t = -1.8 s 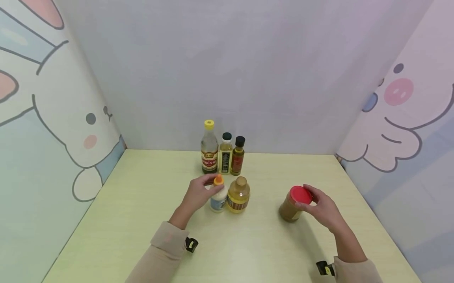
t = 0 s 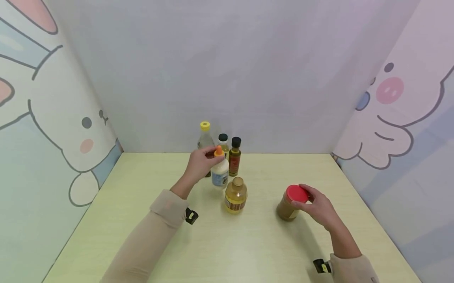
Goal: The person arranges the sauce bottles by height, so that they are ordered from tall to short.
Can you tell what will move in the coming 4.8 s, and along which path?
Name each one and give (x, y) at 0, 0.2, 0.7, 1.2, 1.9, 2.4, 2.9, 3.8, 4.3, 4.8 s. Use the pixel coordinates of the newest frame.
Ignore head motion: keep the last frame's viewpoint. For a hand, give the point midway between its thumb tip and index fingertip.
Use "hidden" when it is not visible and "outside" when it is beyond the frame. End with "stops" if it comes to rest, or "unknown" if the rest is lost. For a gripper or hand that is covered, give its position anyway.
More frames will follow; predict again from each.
white squeeze bottle with orange cap: (220, 170) (225, 166) (234, 161) (239, 162) (245, 164) (249, 169) (248, 169) (248, 165) stops
left hand: (222, 153) (227, 150) (238, 145) (244, 146) (251, 148) (256, 155) (255, 158) (253, 156) (254, 154) (253, 150)

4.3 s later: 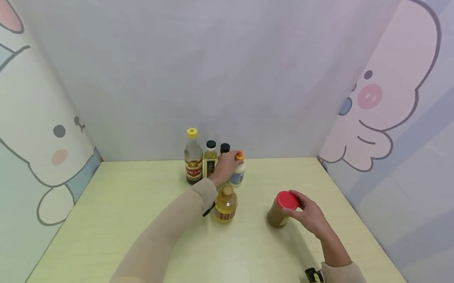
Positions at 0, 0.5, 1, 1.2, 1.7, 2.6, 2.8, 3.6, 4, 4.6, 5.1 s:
round yellow bottle with gold cap: (226, 205) (226, 205) (226, 205) (226, 205) (226, 205) (226, 205) (226, 205) (226, 205) (226, 205) (230, 203) (239, 194)
left hand: (243, 160) (242, 156) (241, 157) (240, 159) (237, 162) (235, 177) (234, 181) (231, 191) (231, 192) (234, 189) (245, 180)

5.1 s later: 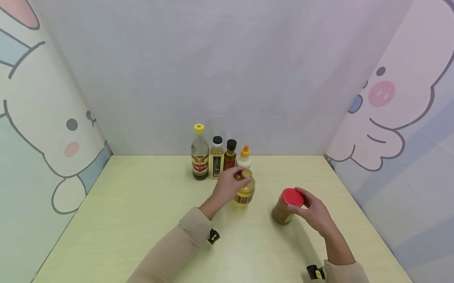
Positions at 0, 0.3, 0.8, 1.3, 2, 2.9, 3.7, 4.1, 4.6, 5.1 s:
round yellow bottle with gold cap: (244, 190) (249, 185) (253, 181) (259, 177) (261, 172) (262, 169) stops
brown jar with red lid: (287, 207) (287, 207) (287, 207) (287, 207) (287, 207) (287, 207) (285, 207) (285, 204) (285, 187) (282, 175)
left hand: (250, 176) (256, 173) (261, 168) (266, 163) (268, 161) (268, 157) stops
right hand: (294, 199) (294, 199) (294, 199) (294, 199) (294, 199) (293, 199) (293, 200) (292, 196) (292, 177) (288, 166)

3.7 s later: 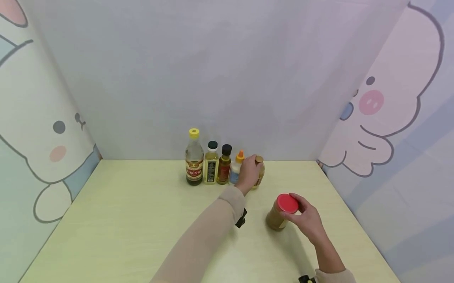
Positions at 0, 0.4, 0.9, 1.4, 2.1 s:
brown jar with red lid: (281, 212) (280, 210) (280, 192) (277, 180) hidden
right hand: (288, 205) (287, 201) (288, 182) (283, 171) unknown

